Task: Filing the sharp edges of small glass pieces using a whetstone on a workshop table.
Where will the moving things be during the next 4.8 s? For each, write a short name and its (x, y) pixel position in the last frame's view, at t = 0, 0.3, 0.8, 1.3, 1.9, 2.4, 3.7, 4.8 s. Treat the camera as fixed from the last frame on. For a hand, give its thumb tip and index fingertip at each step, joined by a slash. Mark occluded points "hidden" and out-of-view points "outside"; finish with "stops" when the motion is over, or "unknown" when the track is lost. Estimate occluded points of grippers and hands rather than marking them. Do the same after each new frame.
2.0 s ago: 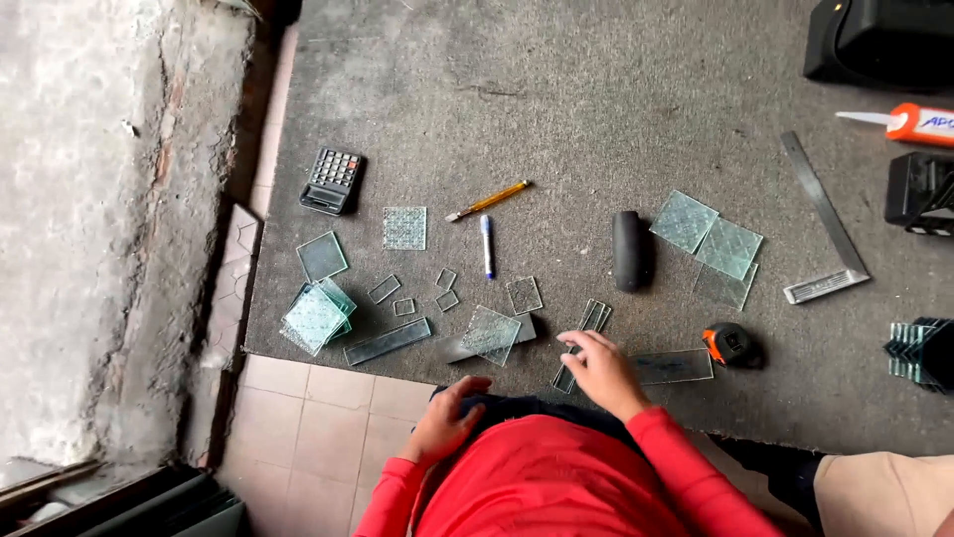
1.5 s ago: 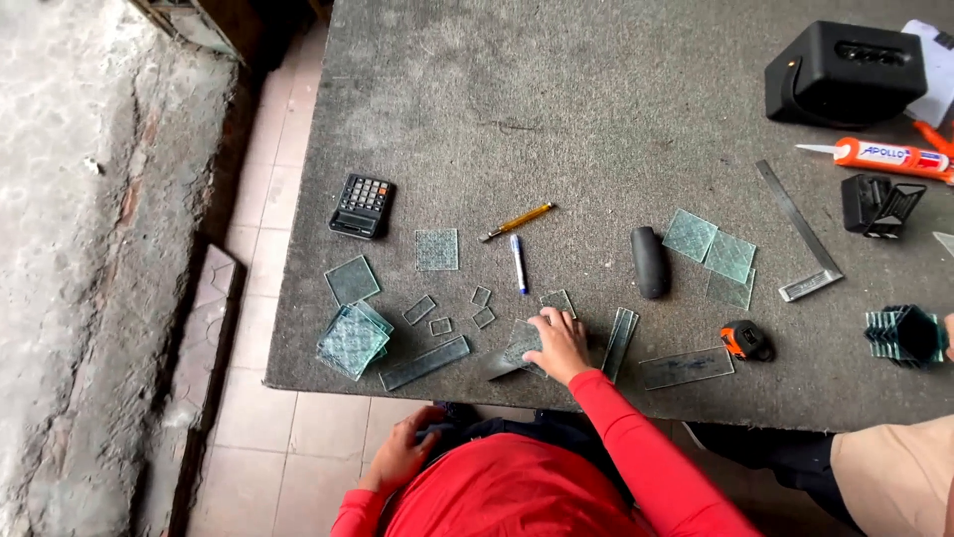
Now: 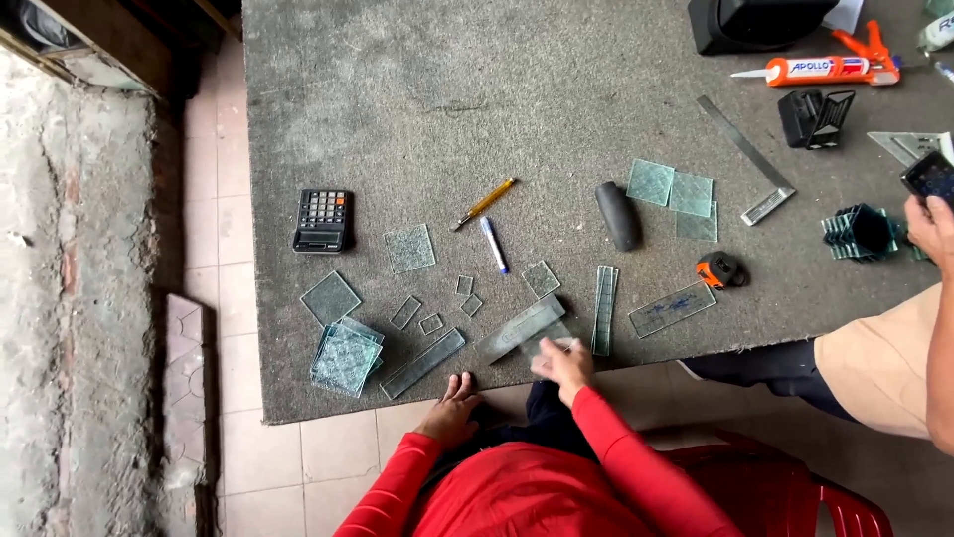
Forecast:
square patterned glass piece: (549, 345) (552, 311) hidden hidden (520, 341) (529, 341) (573, 337) (569, 326)
right hand: (538, 343)/(546, 344) (558, 321)/(554, 313) unknown

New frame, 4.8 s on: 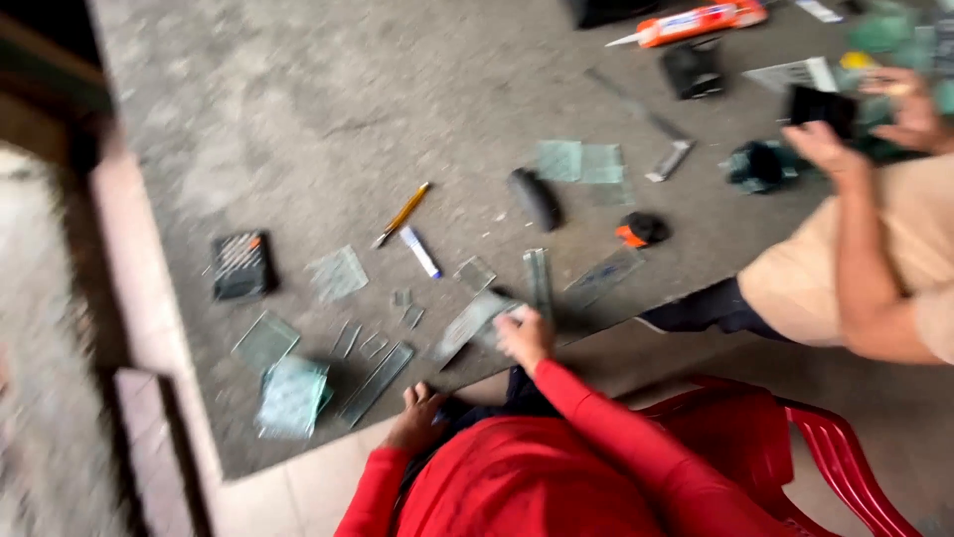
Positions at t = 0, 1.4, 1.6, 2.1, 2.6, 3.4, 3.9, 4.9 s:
square patterned glass piece: (498, 322) (474, 332) (466, 342) (463, 341) (464, 364) (474, 353) (481, 349) (492, 323)
left hand: (442, 422)/(446, 394) (442, 427)/(443, 399) (444, 428)/(443, 400) (447, 404)/(446, 382) (453, 365)/(456, 360) (447, 425)/(433, 394) stops
right hand: (496, 320)/(500, 327) (475, 334)/(460, 341) (469, 347)/(456, 354) (464, 340)/(462, 328) (470, 364)/(469, 352) (475, 341)/(484, 338) (473, 350)/(483, 348) (509, 336)/(490, 319)

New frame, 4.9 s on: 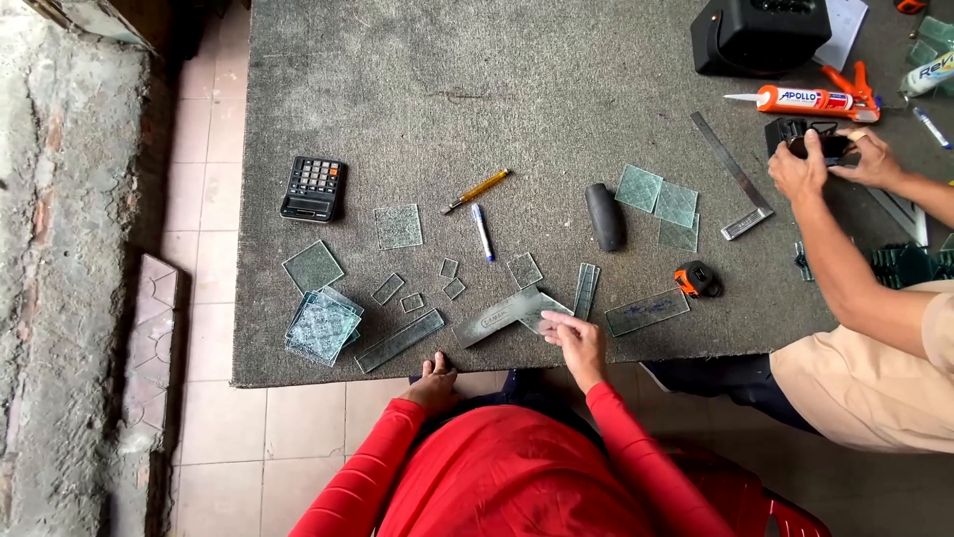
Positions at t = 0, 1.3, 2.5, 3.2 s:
square patterned glass piece: (546, 315) (518, 337) (513, 336) (518, 308)
left hand: (461, 398)/(454, 370) (452, 409)/(455, 381) (460, 374)/(458, 357) (515, 330)/(522, 271)
right hand: (559, 332)/(544, 311) (521, 333)/(523, 337) (520, 335)/(527, 342) (558, 297)/(542, 301)

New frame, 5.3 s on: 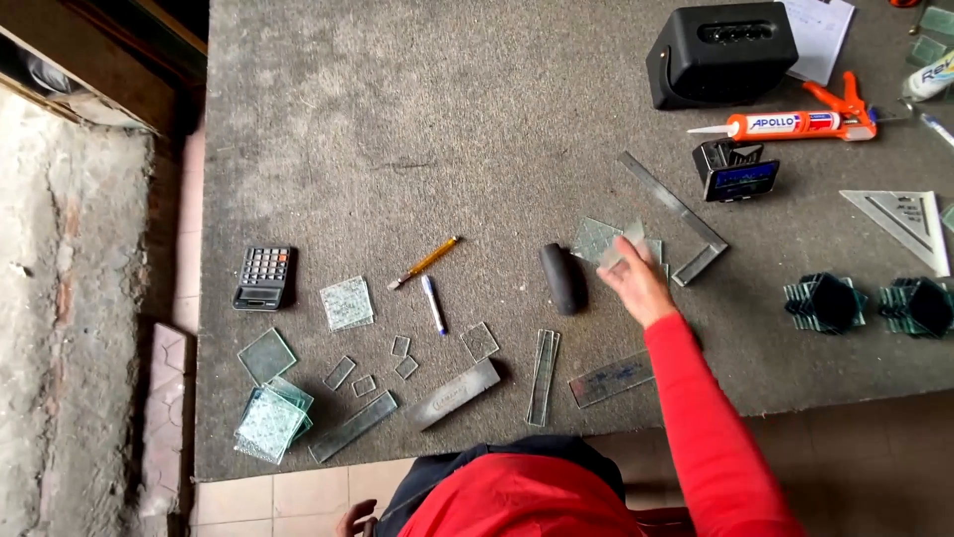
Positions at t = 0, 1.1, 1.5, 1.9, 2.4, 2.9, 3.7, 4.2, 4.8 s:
square patterned glass piece: (623, 248) (435, 440) (443, 436) (437, 440) (446, 437) (445, 431) (444, 434) (424, 443) (446, 432)
left hand: (370, 515)/(376, 497) (237, 497)/(218, 460) (241, 495)/(219, 460) (251, 490)/(224, 459) (252, 487)/(224, 458) (263, 485)/(224, 458) stops
right hand: (616, 242)/(617, 238) (433, 433)/(438, 429) (446, 431)/(453, 427) (440, 433)/(448, 430) (448, 426)/(456, 426) (453, 437)/(459, 416) (451, 441)/(436, 447) (433, 446)/(421, 456) (454, 429)/(442, 434)

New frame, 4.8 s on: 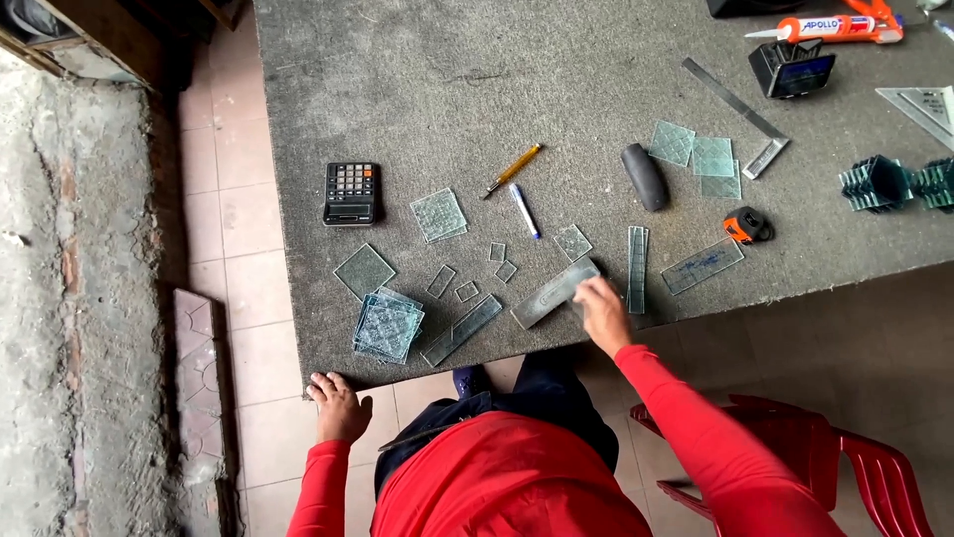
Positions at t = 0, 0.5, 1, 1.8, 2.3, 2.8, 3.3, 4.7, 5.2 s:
square patterned glass piece: (584, 298) (577, 303) (555, 320) (610, 279) (583, 288) (562, 307) (580, 292) (571, 312) (581, 305)
right hand: (585, 300)/(578, 303) (577, 311)/(570, 319) (558, 333)/(543, 336) (628, 275)/(621, 276) (593, 300)/(578, 294) (565, 318)/(553, 325) (577, 304)/(572, 305) (571, 309)/(578, 311) (574, 302)/(577, 306)

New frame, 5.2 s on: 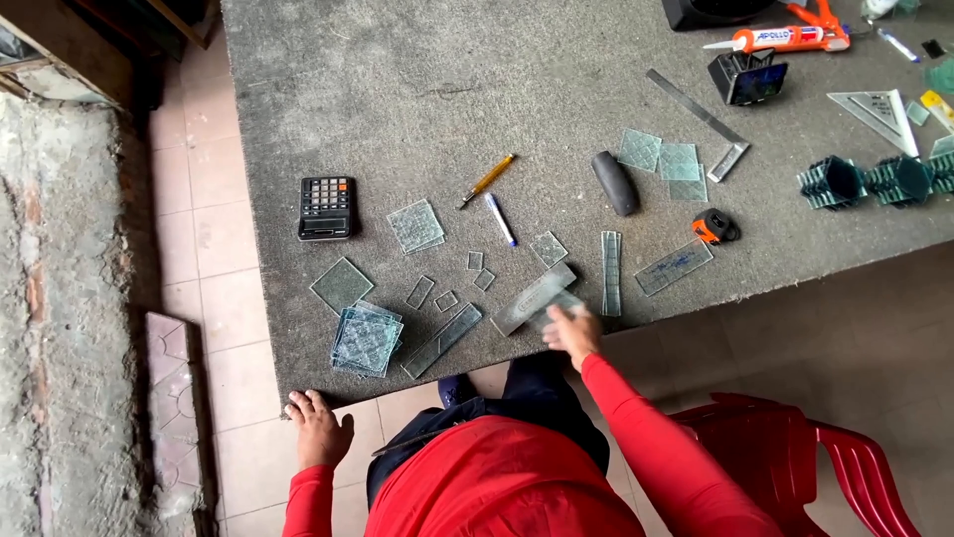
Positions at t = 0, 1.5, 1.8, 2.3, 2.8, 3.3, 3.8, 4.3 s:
square patterned glass piece: (558, 310) (538, 313) (556, 301) (557, 304) (539, 314) (553, 298) (572, 306) (574, 307)
right hand: (551, 307)/(554, 311) (541, 322)/(523, 317) (563, 307)/(537, 292) (566, 315)/(533, 300) (549, 320)/(519, 320) (548, 304)/(548, 298) (568, 302)/(560, 312) (571, 304)/(565, 318)

